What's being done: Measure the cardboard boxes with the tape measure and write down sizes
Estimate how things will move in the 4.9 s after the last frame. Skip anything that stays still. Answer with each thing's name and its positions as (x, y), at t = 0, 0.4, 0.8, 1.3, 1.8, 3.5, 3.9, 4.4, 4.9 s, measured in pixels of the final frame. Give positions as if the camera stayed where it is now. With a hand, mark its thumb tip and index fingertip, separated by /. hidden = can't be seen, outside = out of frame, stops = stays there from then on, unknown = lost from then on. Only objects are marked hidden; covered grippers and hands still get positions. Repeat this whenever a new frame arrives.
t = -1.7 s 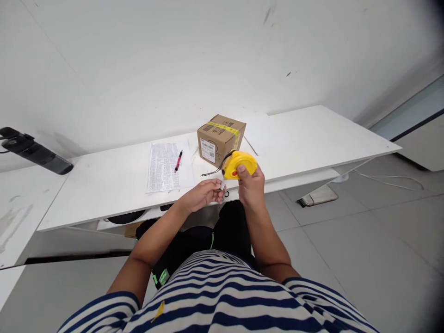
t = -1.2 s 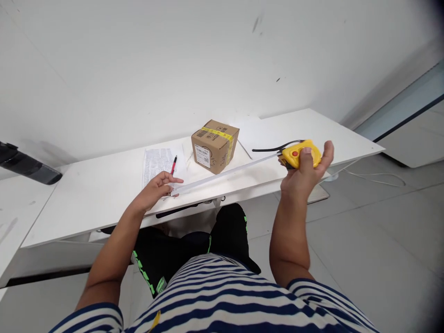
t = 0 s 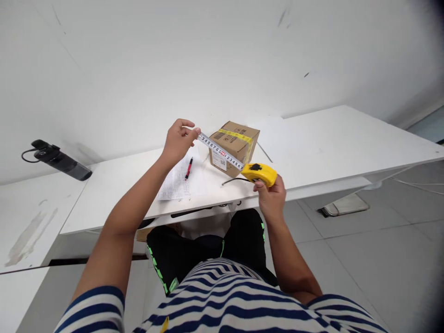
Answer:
yellow tape measure: (259, 174) (305, 164) (267, 141) (286, 121) (262, 113) (249, 210) (239, 176) (230, 182) (250, 191)
left hand: (200, 127)/(195, 125) (219, 122)/(218, 128) (225, 123)/(223, 132) (225, 122)/(219, 134) (228, 136)/(222, 156) unknown
right hand: (255, 179)/(262, 173) (297, 163)/(312, 164) (261, 139)/(272, 147) (278, 133)/(292, 115) (264, 122)/(260, 112) (236, 210)/(243, 210) (225, 177)/(238, 173) (221, 189)/(234, 179) (240, 193)/(254, 188)

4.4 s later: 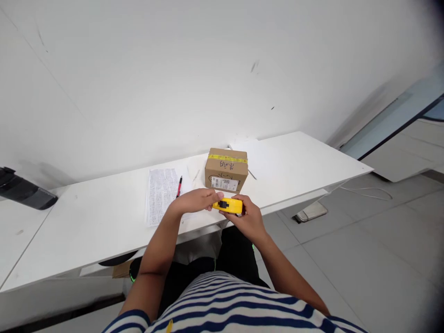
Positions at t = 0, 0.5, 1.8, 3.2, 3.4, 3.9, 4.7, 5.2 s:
yellow tape measure: (229, 205) (247, 212) (266, 166) (160, 186) stops
red and black pen: (179, 188) (179, 188) hidden (190, 187) stops
left hand: (226, 198)/(214, 208) (231, 202)/(220, 207) (211, 159)/(206, 168) (162, 180)/(152, 181) stops
right hand: (220, 213)/(230, 201) (238, 216)/(249, 209) (256, 174)/(266, 162) (178, 186)/(181, 192) (179, 187)/(189, 191) stops

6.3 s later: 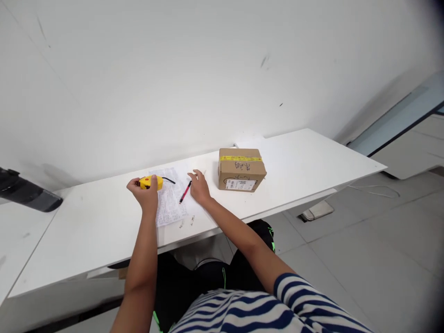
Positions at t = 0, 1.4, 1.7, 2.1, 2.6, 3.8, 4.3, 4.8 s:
yellow tape measure: (151, 183) (280, 152) (280, 154) (289, 163) (268, 190) (265, 189) (266, 193) (252, 202)
cardboard box with yellow tape: (241, 169) (241, 169) (241, 169) (241, 169) (241, 169) (247, 163) (219, 164) (227, 175)
left hand: (155, 174)/(139, 178) (223, 153)/(216, 152) (231, 158)/(222, 156) (234, 162)/(225, 166) (262, 128)/(255, 133) (268, 168)/(260, 171) (212, 182)/(203, 162) (237, 193)/(232, 201)
right hand: (194, 183)/(187, 174) (286, 155)/(279, 148) (284, 158)/(279, 150) (290, 174)/(293, 158) (258, 197)/(275, 200) (251, 190)/(262, 180) (253, 190)/(261, 187) (238, 212)/(247, 192)

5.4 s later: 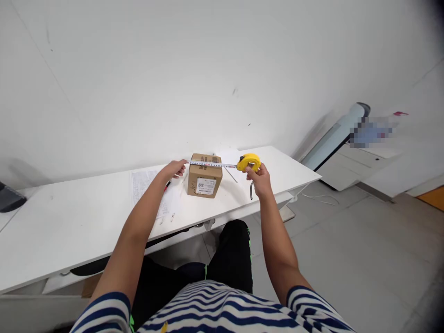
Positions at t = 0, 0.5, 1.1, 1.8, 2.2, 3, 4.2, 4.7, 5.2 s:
yellow tape measure: (249, 163) (230, 164) (158, 233) (145, 185) stops
red and black pen: (165, 191) (165, 191) (165, 191) (173, 182) (167, 185) (178, 189) stops
left hand: (192, 158)/(188, 168) (192, 162)/(188, 171) (142, 221)/(170, 222) (151, 180)/(148, 183) (153, 179)/(148, 182) (151, 182)/(144, 180) (147, 180)/(146, 182) unknown
right hand: (245, 168)/(249, 165) (227, 170)/(231, 165) (168, 233)/(157, 222) (171, 181)/(168, 179) (167, 189)/(167, 184) (169, 188)/(171, 196) stops

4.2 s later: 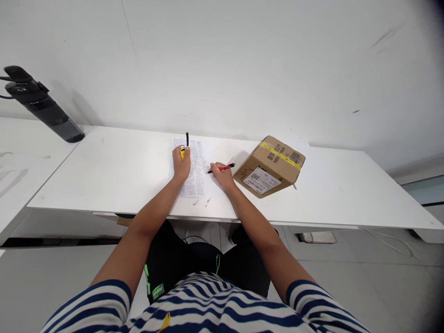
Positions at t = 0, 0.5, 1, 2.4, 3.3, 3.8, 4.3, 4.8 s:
yellow tape measure: (182, 153) (183, 153) (183, 153) (350, 188) (288, 164) (334, 154) (317, 146) (319, 212)
cardboard box with yellow tape: (271, 166) (271, 166) (271, 166) (271, 166) (271, 166) (283, 165) (291, 162) (291, 162)
red and black pen: (221, 168) (222, 168) (222, 168) (212, 157) stops

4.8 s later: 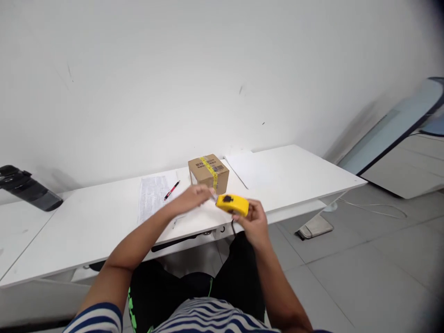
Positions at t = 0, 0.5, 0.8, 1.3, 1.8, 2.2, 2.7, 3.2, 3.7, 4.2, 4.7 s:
yellow tape measure: (233, 204) (251, 254) (251, 243) (225, 197) (255, 181) (242, 178) (252, 178) (222, 209) (147, 206) (154, 193) (156, 194)
cardboard box with yellow tape: (209, 174) (206, 172) (205, 189) (220, 191) stops
red and black pen: (171, 191) (171, 191) (171, 191) (171, 191) (171, 191) (171, 191) (171, 191) (171, 191) (171, 191) (180, 182) (183, 195)
left hand: (214, 190)/(205, 201) (203, 177)/(198, 160) (189, 176)/(184, 187) (201, 185)/(199, 206) (188, 187)/(179, 199) (206, 192)/(200, 203) (207, 188)/(197, 202) (193, 215)/(192, 229) (142, 202)/(146, 200) (158, 190)/(150, 189) (161, 191)/(152, 189)
right hand: (234, 212)/(243, 200) (258, 260)/(249, 255) (257, 249)/(250, 241) (226, 207)/(229, 190) (258, 189)/(257, 169) (247, 183)/(245, 166) (258, 182)/(256, 168) (231, 215)/(229, 193) (161, 211)/(154, 205) (181, 185)/(182, 183) (171, 194)/(175, 203)

